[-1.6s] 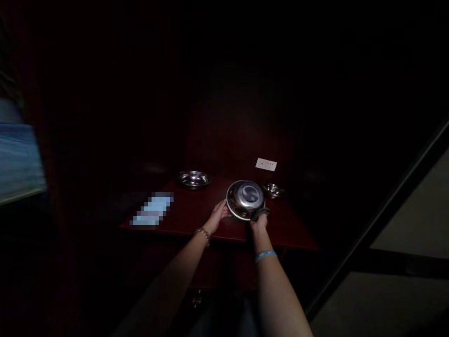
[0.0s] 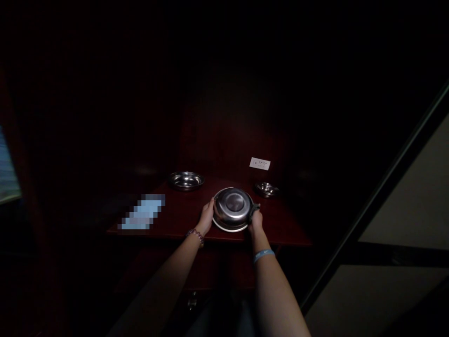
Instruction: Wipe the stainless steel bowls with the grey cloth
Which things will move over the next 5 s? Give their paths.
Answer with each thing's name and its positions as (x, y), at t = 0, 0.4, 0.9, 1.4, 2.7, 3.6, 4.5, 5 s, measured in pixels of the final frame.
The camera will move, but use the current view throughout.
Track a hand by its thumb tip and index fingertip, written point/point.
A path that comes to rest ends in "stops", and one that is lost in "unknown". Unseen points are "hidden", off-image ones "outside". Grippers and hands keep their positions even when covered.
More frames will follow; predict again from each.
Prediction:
large stainless steel bowl: (233, 208) (234, 203) (237, 201) (229, 203) (228, 198) (230, 199) (236, 196) (225, 201)
grey cloth: (254, 210) (256, 209) (255, 209) (249, 211) (244, 199) (245, 202) (252, 200) (242, 201)
left hand: (216, 198)/(220, 200) (217, 198)/(221, 196) (227, 202)/(223, 197) (217, 198)/(217, 194) (209, 193)/(217, 191) (210, 198)/(215, 196) (219, 201)/(222, 201) (207, 199)/(213, 196)
right hand: (258, 205)/(250, 206) (261, 204)/(251, 205) (263, 203)/(252, 205) (255, 202)/(244, 200) (244, 197)/(237, 196) (247, 198)/(238, 196) (257, 198)/(249, 194) (245, 194)/(234, 194)

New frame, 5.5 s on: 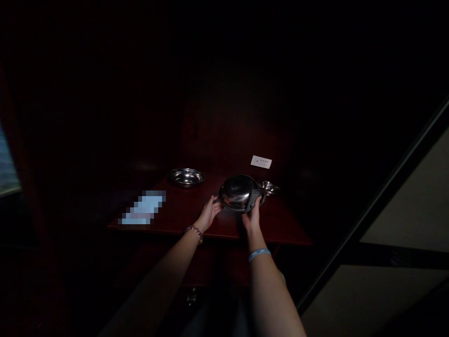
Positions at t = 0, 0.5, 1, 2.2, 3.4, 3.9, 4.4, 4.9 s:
large stainless steel bowl: (238, 193) (227, 194) (234, 205) stops
grey cloth: (255, 198) (238, 200) (255, 205) stops
right hand: (258, 196)/(248, 192) (244, 195)/(234, 193) (255, 202)/(248, 200) stops

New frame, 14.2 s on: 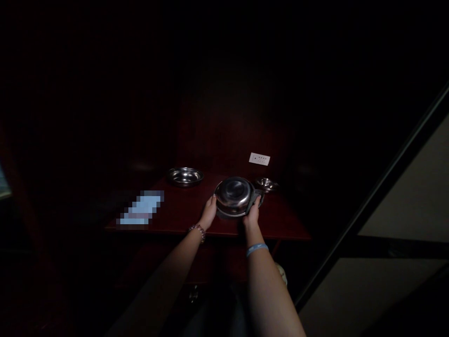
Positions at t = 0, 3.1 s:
left hand: (217, 194)/(223, 195) (227, 197)/(218, 192)

